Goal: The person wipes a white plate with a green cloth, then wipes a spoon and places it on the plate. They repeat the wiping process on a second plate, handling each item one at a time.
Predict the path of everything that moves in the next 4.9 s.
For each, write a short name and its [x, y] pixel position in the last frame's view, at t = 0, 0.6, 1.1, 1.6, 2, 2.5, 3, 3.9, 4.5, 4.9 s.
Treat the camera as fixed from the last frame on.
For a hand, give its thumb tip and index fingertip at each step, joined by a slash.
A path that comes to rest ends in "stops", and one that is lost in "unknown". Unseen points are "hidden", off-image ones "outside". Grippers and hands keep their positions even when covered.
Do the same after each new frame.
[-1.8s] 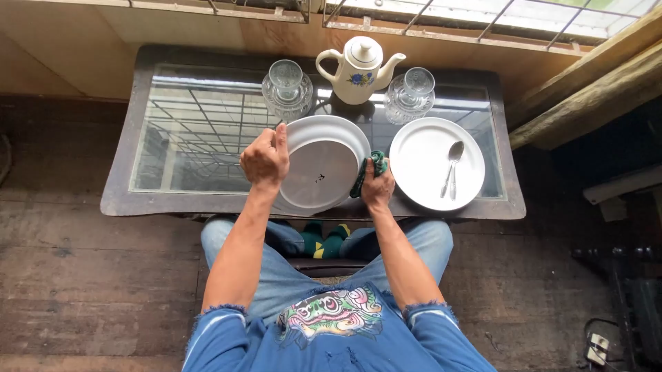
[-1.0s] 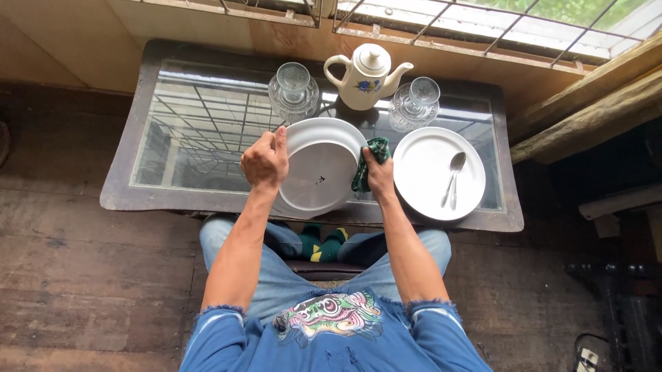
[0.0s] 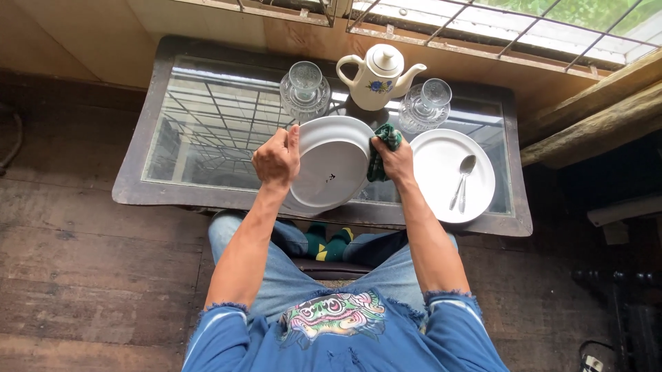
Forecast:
white plate: [330, 165] [336, 169] [337, 170] [337, 171] [339, 171] [338, 171] [340, 172] [344, 174] [331, 171] [336, 172]
green checked cloth: [383, 148] [386, 132] [389, 153] [387, 152] [387, 152] [386, 151] [391, 157] [394, 164] [385, 167] [392, 157]
left hand: [296, 128]/[288, 149] [306, 130]/[295, 151] [308, 131]/[297, 153] [312, 134]/[300, 155] [314, 135]/[302, 154] [313, 132]/[301, 153] [318, 132]/[303, 150] [321, 136]/[310, 156] [276, 149]/[281, 167] [273, 159]/[284, 170]
right hand: [368, 137]/[380, 142] [370, 121]/[385, 126] [374, 145]/[384, 148] [378, 142]/[382, 146] [379, 141]/[380, 143] [382, 148]/[381, 146] [381, 149]/[389, 138] [402, 145]/[393, 160] [384, 154]/[388, 155] [386, 138]/[394, 155]

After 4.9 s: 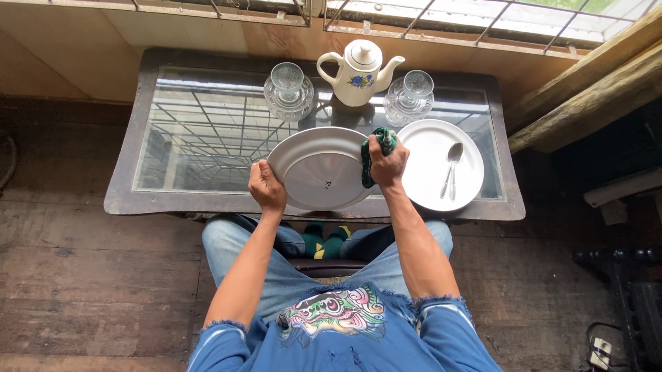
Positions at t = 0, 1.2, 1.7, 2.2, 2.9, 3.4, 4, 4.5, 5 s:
green checked cloth: [376, 151] [357, 131] [366, 181] [342, 120] [355, 126] [362, 140] [335, 118] [363, 170] [344, 143]
left hand: [258, 161]/[271, 171] [302, 123]/[293, 146] [288, 126]/[283, 148] [299, 126]/[293, 149] [287, 125]/[284, 148] [275, 129]/[272, 151] [275, 129]/[272, 152] [270, 131]/[270, 153] [282, 133]/[279, 155]
right hand: [369, 132]/[379, 149] [350, 117]/[359, 128] [363, 173]/[372, 166] [331, 114]/[346, 117] [345, 112]/[352, 120] [361, 123]/[359, 139] [324, 105]/[338, 113] [361, 159]/[369, 158] [320, 167]/[329, 139]

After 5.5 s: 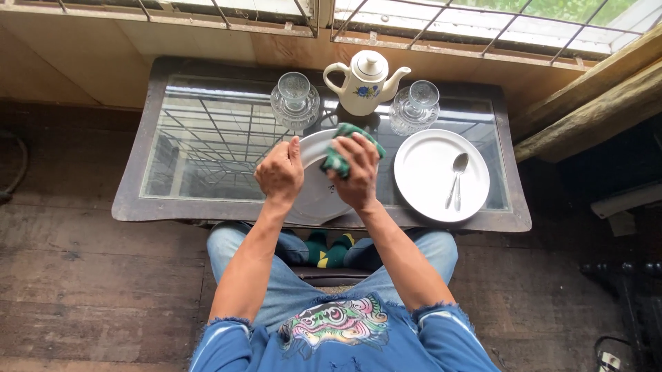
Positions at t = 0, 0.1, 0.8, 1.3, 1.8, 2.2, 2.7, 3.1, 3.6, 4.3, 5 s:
white plate: [318, 181] [320, 182] [321, 182] [329, 173] [323, 181] [327, 175] [322, 177] [327, 176] [322, 176] stops
green checked cloth: [348, 148] [343, 147] [343, 146] [381, 164] [336, 152] [379, 174] [338, 150] [377, 174] [376, 170] [358, 152] [349, 145]
left hand: [297, 139]/[292, 159] [296, 138]/[292, 159] [302, 137]/[295, 158] [290, 136]/[295, 143] [292, 143]/[296, 150] [291, 148]/[290, 149] [301, 148]/[291, 148] [289, 150]/[284, 155] [262, 148]/[270, 163] [265, 161]/[281, 180] [298, 129]/[286, 153]
right hand: [326, 162]/[333, 141] [316, 169]/[321, 143] [318, 167]/[321, 145] [387, 150]/[389, 152] [324, 158]/[328, 133] [380, 165]/[381, 171] [324, 153]/[335, 127] [382, 154]/[377, 161] [378, 147]/[373, 159] [351, 139]/[366, 149] [340, 134]/[355, 132]

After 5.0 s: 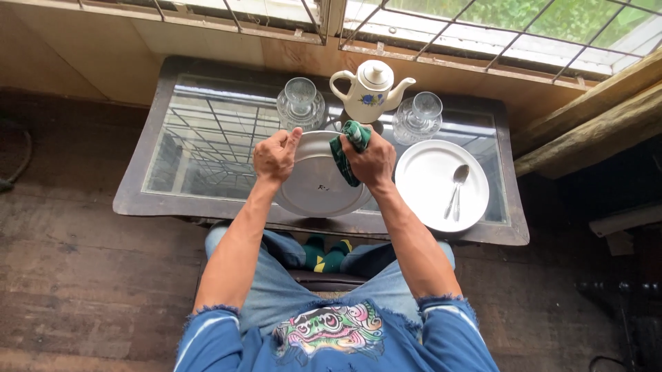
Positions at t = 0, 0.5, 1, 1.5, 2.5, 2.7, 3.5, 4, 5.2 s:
white plate: [320, 177] [318, 173] [319, 178] [325, 175] [331, 195] [320, 202] [310, 167] [303, 168] [302, 169]
green checked cloth: [350, 148] [360, 190] [324, 134] [362, 189] [375, 202] [374, 188] [364, 163] [353, 162] [359, 176]
left hand: [300, 130]/[288, 153] [294, 133]/[279, 152] [301, 132]/[287, 154] [304, 135]/[288, 155] [312, 184]/[287, 193] [299, 219]/[288, 199] [270, 170]/[263, 160] [267, 170]/[260, 161] [263, 172]/[255, 163]
right hand: [342, 137]/[356, 135] [368, 175]/[364, 183] [313, 131]/[322, 112] [373, 177]/[369, 182] [374, 182]/[359, 188] [363, 201]/[365, 192] [358, 166]/[366, 154] [351, 167]/[356, 155] [357, 181]/[364, 166]

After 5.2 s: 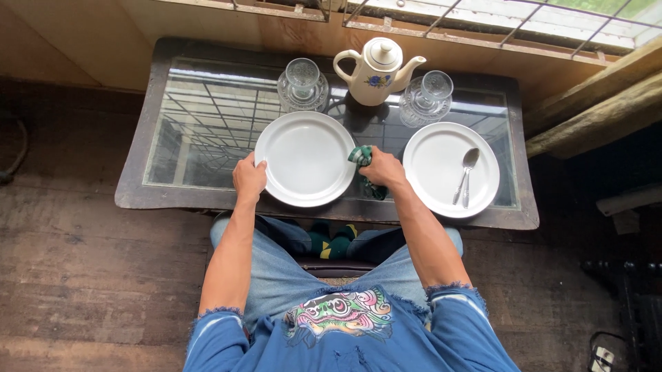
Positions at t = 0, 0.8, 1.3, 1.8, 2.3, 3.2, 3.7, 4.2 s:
green checked cloth: [365, 165] [367, 177] [384, 187] [384, 187] [384, 187] [380, 180] [363, 166] [364, 164]
metal spoon: [468, 175] [468, 175] [468, 175] [468, 175] [464, 169] [362, 148] [352, 173] [352, 173]
left hand: [265, 163]/[257, 154] [290, 163]/[280, 148] [425, 161]/[427, 155] [462, 192]/[452, 179] [462, 187]/[452, 180] [358, 167]/[363, 172] [351, 179]/[351, 182] [353, 179]/[350, 183]
right hand: [362, 171]/[370, 155] [355, 190]/[377, 163] [476, 176]/[478, 174] [484, 158]/[488, 154] [483, 156]/[483, 155] [376, 197]/[383, 176] [367, 177]/[358, 159] [366, 176]/[359, 158]

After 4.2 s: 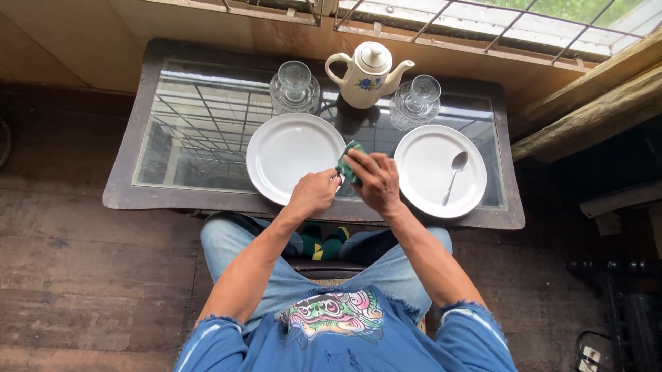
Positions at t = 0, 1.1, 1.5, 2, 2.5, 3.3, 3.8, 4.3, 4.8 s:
green checked cloth: [351, 164] [352, 162] [408, 145] [361, 162] [359, 158] [368, 153] [353, 158] [383, 152] [368, 162]
metal spoon: [338, 174] [338, 170] [345, 158] [347, 176] [351, 172] [348, 163] [342, 175] [354, 175] [352, 157]
left hand: [339, 178]/[336, 183] [335, 176]/[335, 182] [335, 166]/[326, 177] [346, 177]/[335, 182] [351, 173]/[342, 182] [343, 165]/[344, 177] [342, 175]/[344, 183] [346, 179]/[344, 187] [341, 171]/[341, 181]
right hand: [353, 176]/[345, 158] [356, 176]/[346, 161] [403, 144]/[406, 139] [351, 151]/[356, 155] [344, 155]/[361, 149] [359, 141]/[360, 146] [338, 178]/[345, 146] [383, 134]/[381, 146] [353, 149]/[358, 154]

